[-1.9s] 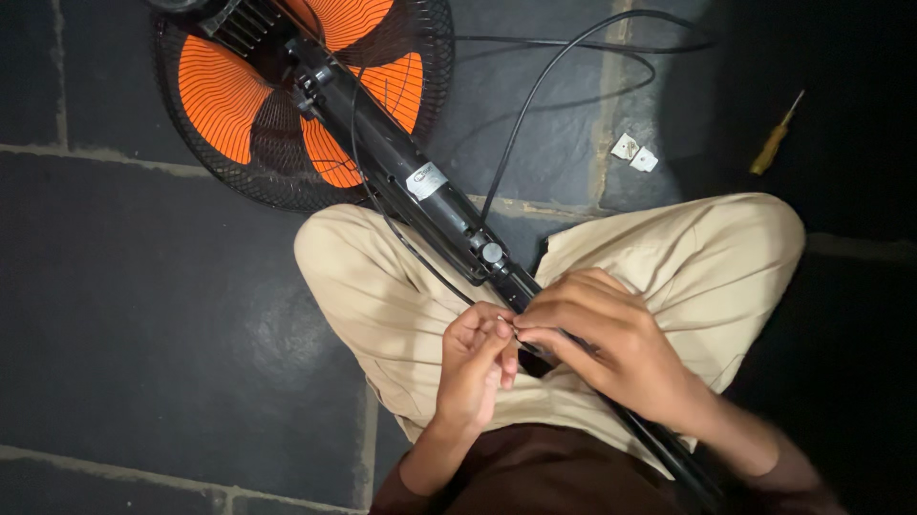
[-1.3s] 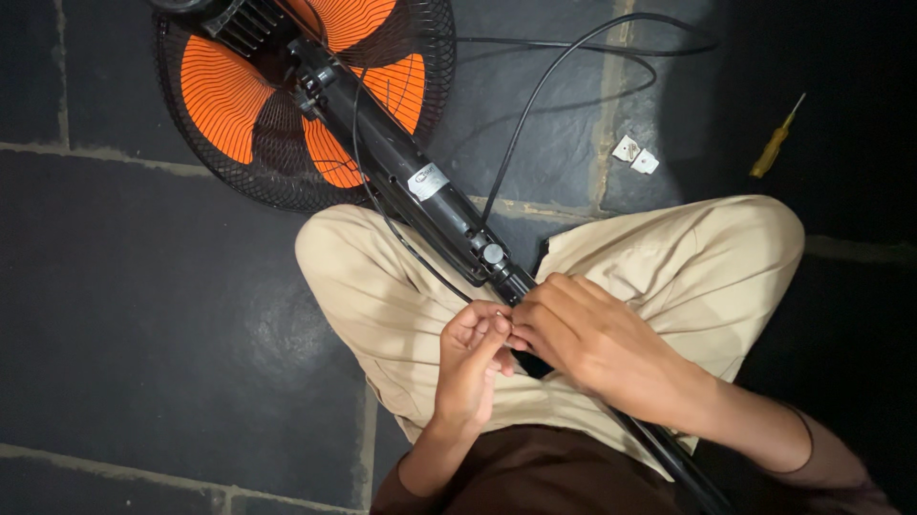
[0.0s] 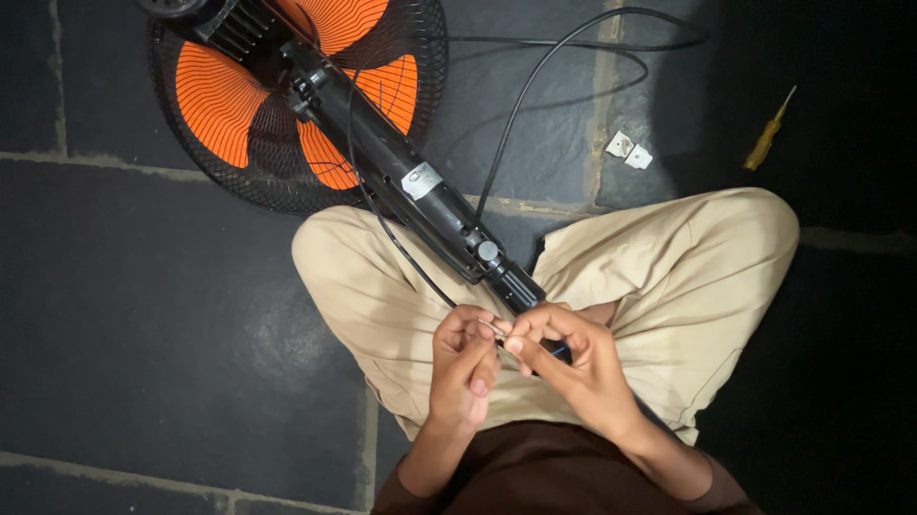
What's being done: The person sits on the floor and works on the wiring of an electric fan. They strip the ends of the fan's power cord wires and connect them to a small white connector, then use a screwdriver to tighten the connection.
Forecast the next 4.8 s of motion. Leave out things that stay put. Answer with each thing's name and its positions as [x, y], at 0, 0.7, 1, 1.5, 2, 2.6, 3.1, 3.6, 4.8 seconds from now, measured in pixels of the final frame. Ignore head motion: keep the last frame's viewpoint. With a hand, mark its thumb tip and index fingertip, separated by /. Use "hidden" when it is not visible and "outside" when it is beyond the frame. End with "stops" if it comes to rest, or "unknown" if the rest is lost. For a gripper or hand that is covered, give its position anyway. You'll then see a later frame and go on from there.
small metal plug pin: [494, 328] [499, 329] [497, 328] [510, 316] [511, 315] [507, 307] [506, 302] [510, 301] [517, 297]
left hand: [486, 327]/[490, 318] [490, 325]/[493, 318] [491, 323]/[493, 320] [501, 311]/[498, 303] [501, 310]/[500, 304] [502, 309]/[502, 302] [506, 306]/[506, 300] [507, 303]/[508, 300] [509, 301]/[515, 294]
right hand: [514, 343]/[513, 338] [517, 350]/[520, 341] [514, 349]/[517, 344] [527, 328]/[532, 325] [535, 328]/[538, 311] [514, 321]/[519, 302] [518, 318]/[518, 298] [528, 324]/[528, 306] [539, 323]/[531, 305]

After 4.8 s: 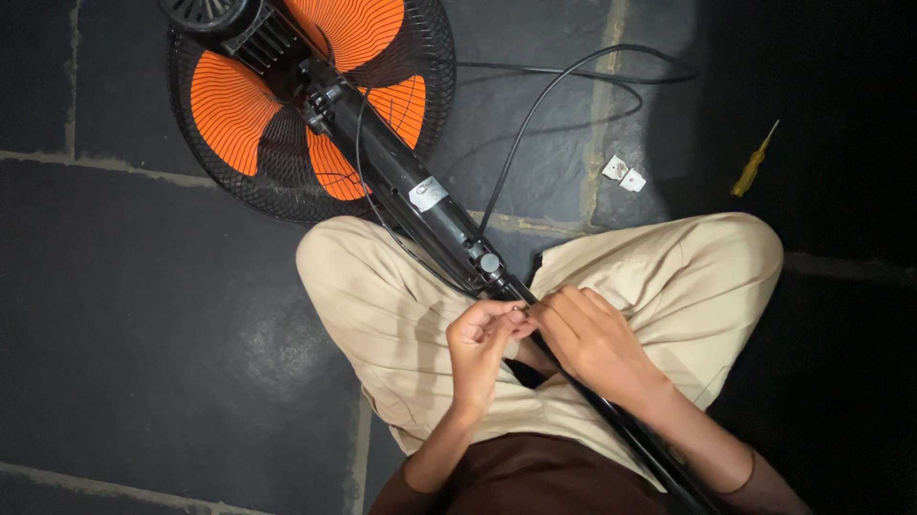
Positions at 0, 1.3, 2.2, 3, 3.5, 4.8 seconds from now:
yellow-handled screwdriver: [754, 163] [791, 132] [581, 356] [601, 369] [570, 364] [603, 351]
small metal plug pin: [520, 309] [506, 298] [506, 316] [533, 333] [531, 320] [550, 279]
left hand: [513, 312]/[519, 306] [494, 298]/[506, 292] [497, 314]/[504, 305] [526, 333]/[526, 327] [522, 325]/[525, 315] [544, 284]/[544, 269]
right hand: [543, 334]/[537, 316] [779, 156]/[796, 158] [536, 381]/[557, 319] [555, 351]/[560, 334] [547, 347]/[546, 327] [560, 295]/[569, 284]

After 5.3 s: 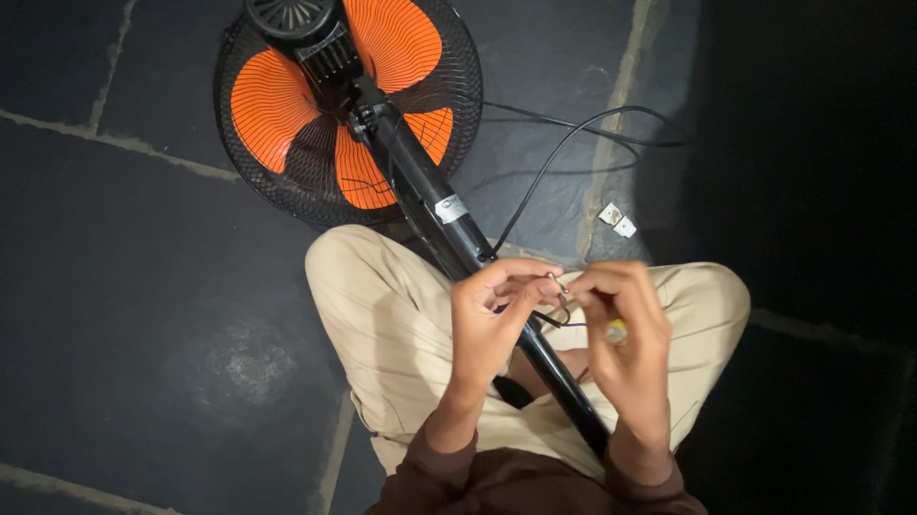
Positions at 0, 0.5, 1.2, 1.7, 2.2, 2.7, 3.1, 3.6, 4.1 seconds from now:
yellow-handled screwdriver: [616, 329] [624, 330] [636, 333] [596, 356] [596, 364] [593, 350] stops
small metal plug pin: [559, 285] [560, 284] [543, 284] [518, 285] [530, 287] [531, 288] [538, 289] [541, 296] [536, 296]
left hand: [550, 283]/[552, 269] [552, 284]/[554, 273] [536, 283]/[537, 272] [520, 285]/[516, 277] [524, 288]/[523, 279] [528, 285]/[528, 277] [533, 286]/[535, 279] [535, 291]/[526, 283] [527, 288]/[523, 285]
right hand: [579, 291]/[578, 279] [584, 294]/[582, 284] [575, 313]/[590, 294] [536, 316]/[550, 304] [545, 309]/[563, 300] [551, 309]/[563, 300] [555, 312]/[566, 304] [555, 317]/[563, 308] [546, 322]/[567, 319]

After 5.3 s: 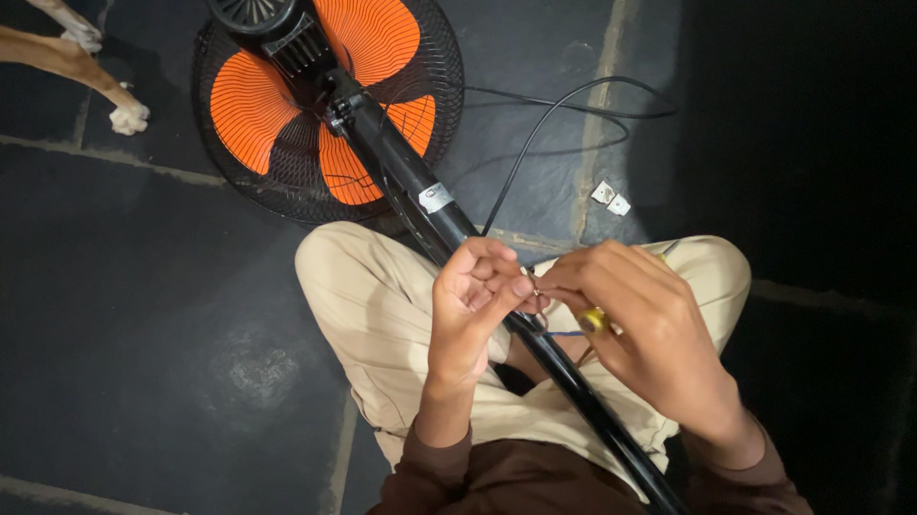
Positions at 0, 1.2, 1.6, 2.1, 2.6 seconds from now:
yellow-handled screwdriver: [602, 315] [591, 354] [575, 358] [607, 321] [607, 336]
black fan power cord: [437, 240] [444, 238] [463, 248] [524, 269] [476, 249]
small metal plug pin: [530, 280] [514, 291] [502, 292] [518, 288] [521, 302]
left hand: [523, 280]/[511, 255] [509, 288]/[488, 252] [502, 290]/[461, 257] [516, 292]/[499, 258] [519, 299]/[515, 292]
right hand: [566, 300]/[554, 282] [532, 317]/[544, 302] [516, 314]/[532, 305] [538, 302]/[550, 303] [538, 316]/[559, 309]

